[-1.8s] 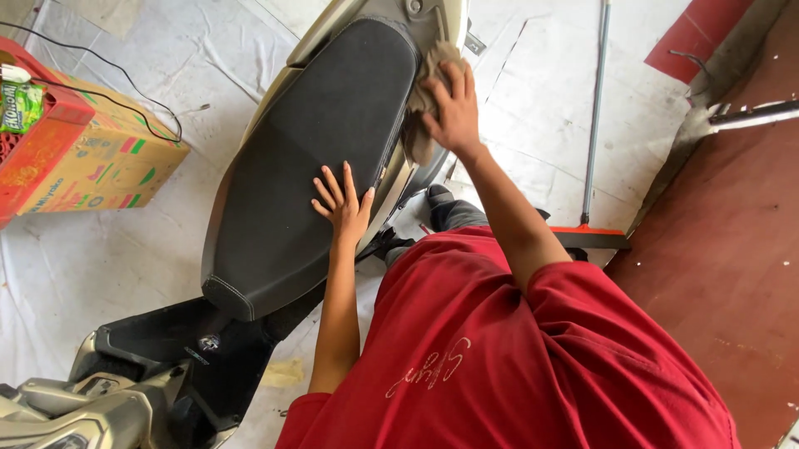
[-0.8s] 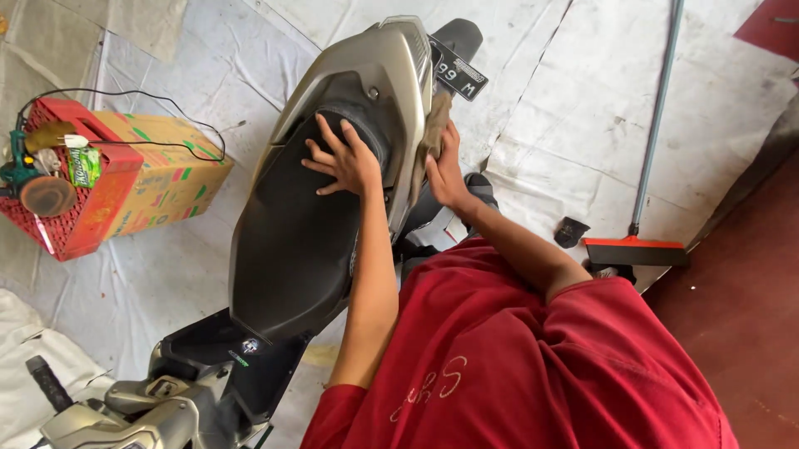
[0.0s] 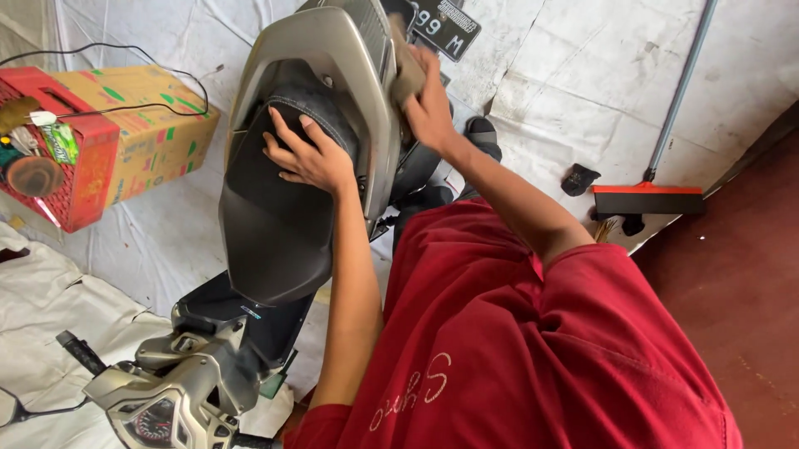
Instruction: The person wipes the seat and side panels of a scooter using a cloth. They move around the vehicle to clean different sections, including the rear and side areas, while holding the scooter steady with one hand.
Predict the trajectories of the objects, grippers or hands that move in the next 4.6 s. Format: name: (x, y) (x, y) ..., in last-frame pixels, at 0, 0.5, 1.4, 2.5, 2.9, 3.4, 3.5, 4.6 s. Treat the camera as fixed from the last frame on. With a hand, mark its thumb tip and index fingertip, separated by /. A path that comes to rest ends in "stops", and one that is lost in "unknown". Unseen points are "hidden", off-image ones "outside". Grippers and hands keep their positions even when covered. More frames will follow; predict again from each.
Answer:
brown wiping cloth: (407, 72) (415, 102) (406, 53) (414, 124) (403, 62) (407, 111) (401, 74) (405, 178)
left hand: (305, 117)/(270, 112) (305, 123)/(272, 116) (304, 129)/(270, 123) (297, 125)/(262, 119) (301, 121)/(263, 114) (317, 114)/(274, 93) (335, 121)/(297, 89) (303, 233)/(289, 208)
right hand: (405, 87)/(418, 45) (424, 150)/(419, 109) (412, 81)/(400, 43) (427, 162)/(405, 140) (407, 103)/(380, 72) (410, 160)/(387, 129) (407, 122)/(385, 89) (400, 204)/(392, 181)

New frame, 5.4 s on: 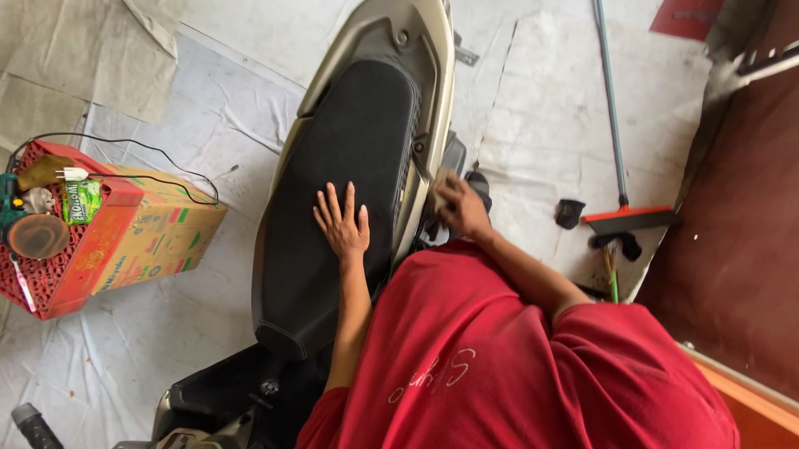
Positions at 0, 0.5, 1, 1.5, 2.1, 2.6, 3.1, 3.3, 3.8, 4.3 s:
brown wiping cloth: (442, 190) (443, 190) (454, 102) (445, 109) (444, 61) (454, 72) (443, 20) (445, 35) (439, 26) outside
left hand: (363, 205)/(350, 182) (363, 204)/(352, 181) (362, 205)/(350, 182) (363, 206)/(351, 183) (368, 202)/(354, 178) (359, 186)/(333, 168) (357, 177)/(326, 180) (358, 179)/(328, 182) (357, 166)/(327, 171) (355, 168)/(325, 172)
right hand: (441, 208)/(435, 185) (446, 207)/(441, 180) (446, 127)/(454, 91) (428, 145)/(437, 108) (430, 104)/(432, 72) (444, 116)/(438, 79) (440, 76)/(428, 37) (443, 86)/(429, 50) (448, 79)/(431, 48) (424, 35)/(404, 1)

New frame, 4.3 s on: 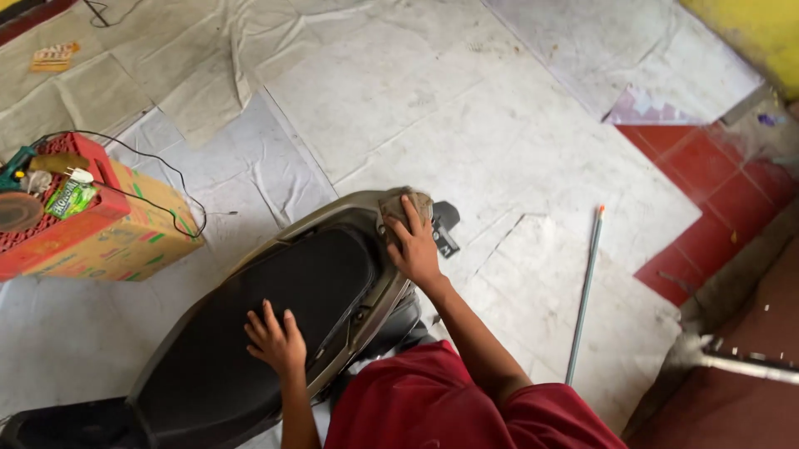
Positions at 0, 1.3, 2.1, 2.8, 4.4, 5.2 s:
brown wiping cloth: (403, 211) (430, 253) (411, 292) (388, 315) (356, 343) (341, 347)
left hand: (290, 307)/(265, 295) (278, 328)/(269, 304) (278, 323)/(271, 299) (345, 268)/(322, 246) (346, 216)/(329, 195) unknown
right hand: (391, 246)/(386, 217) (408, 269)/(429, 237) (390, 302)/(412, 276) (361, 329)/(384, 309) (331, 355)/(357, 342) (321, 358)/(349, 346)

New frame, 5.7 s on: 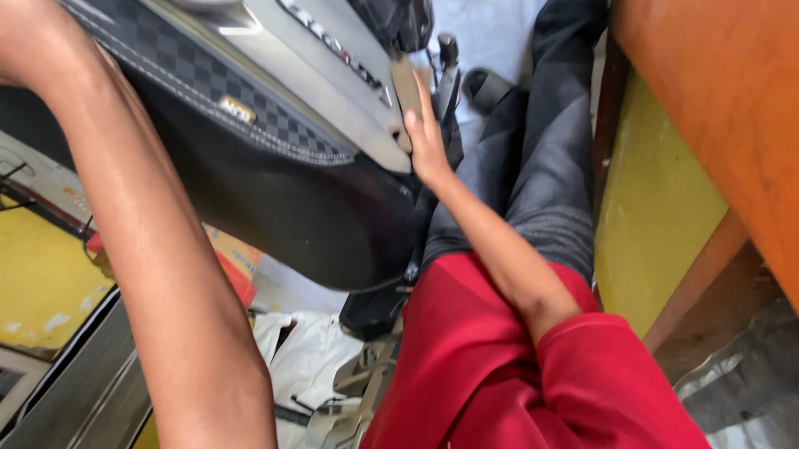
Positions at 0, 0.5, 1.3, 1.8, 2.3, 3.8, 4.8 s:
brown wiping cloth: (407, 95) (400, 96) (332, 76) (352, 90) (196, 34) (215, 132) outside
right hand: (406, 117)/(412, 79) (401, 108)/(399, 69) (344, 103)/(335, 49) (356, 124)/(355, 71) (166, 25)/(191, 26) (214, 192)/(250, 67) outside

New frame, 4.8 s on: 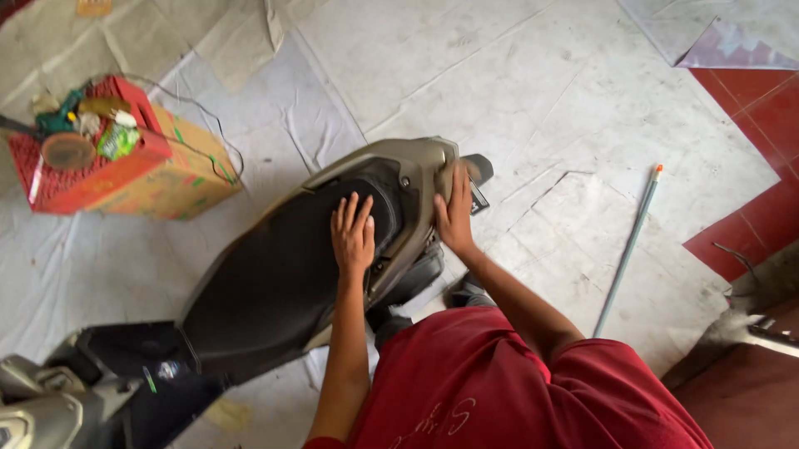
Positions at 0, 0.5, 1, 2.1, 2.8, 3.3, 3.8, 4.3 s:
brown wiping cloth: (449, 181) (433, 228) (441, 163) (450, 204) (430, 210) (448, 169) (440, 152) (452, 202)
left hand: (370, 217)/(370, 197) (366, 216)/(361, 194) (364, 213)/(358, 191) (341, 253)/(334, 230) (338, 254)/(332, 232) (331, 258)/(329, 238) (320, 259)/(319, 239) (337, 259)/(335, 240)
right hand: (436, 195)/(456, 164) (424, 238)/(434, 202) (429, 175)/(445, 146) (429, 220)/(435, 192) (412, 225)/(412, 199) (425, 188)/(430, 161) (423, 169)/(429, 140) (432, 227)/(430, 198)

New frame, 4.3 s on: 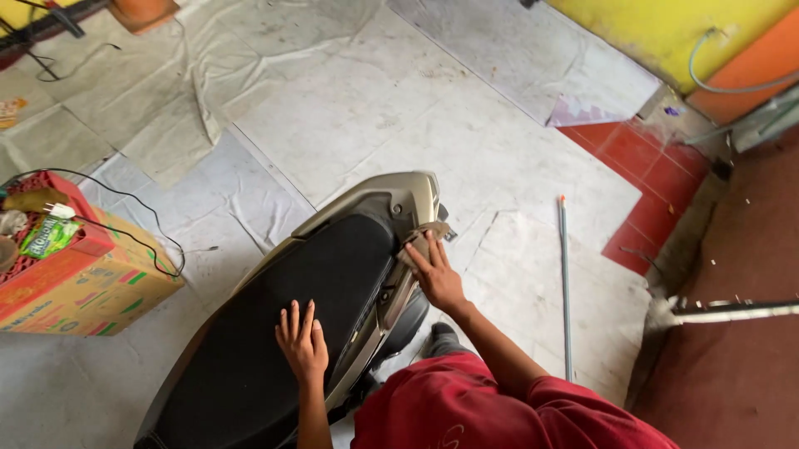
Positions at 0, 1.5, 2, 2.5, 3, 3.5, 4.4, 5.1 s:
brown wiping cloth: (424, 243) (440, 216) (394, 309) (402, 302) (385, 326) (357, 363) (372, 356) (367, 352)
left hand: (316, 318)/(311, 299) (373, 293)/(338, 289) (373, 288)/(339, 283) (372, 295)/(336, 287) (338, 330)/(329, 313) (372, 390)/(355, 380) (385, 351)/(357, 365) (392, 309)/(370, 318)
right hand: (410, 269)/(404, 243) (445, 237)/(436, 218) (398, 328)/(381, 324) (403, 312)/(382, 315) (397, 342)/(371, 345) (373, 372)/(346, 375) (359, 272)/(353, 264) (355, 275)/(349, 265)

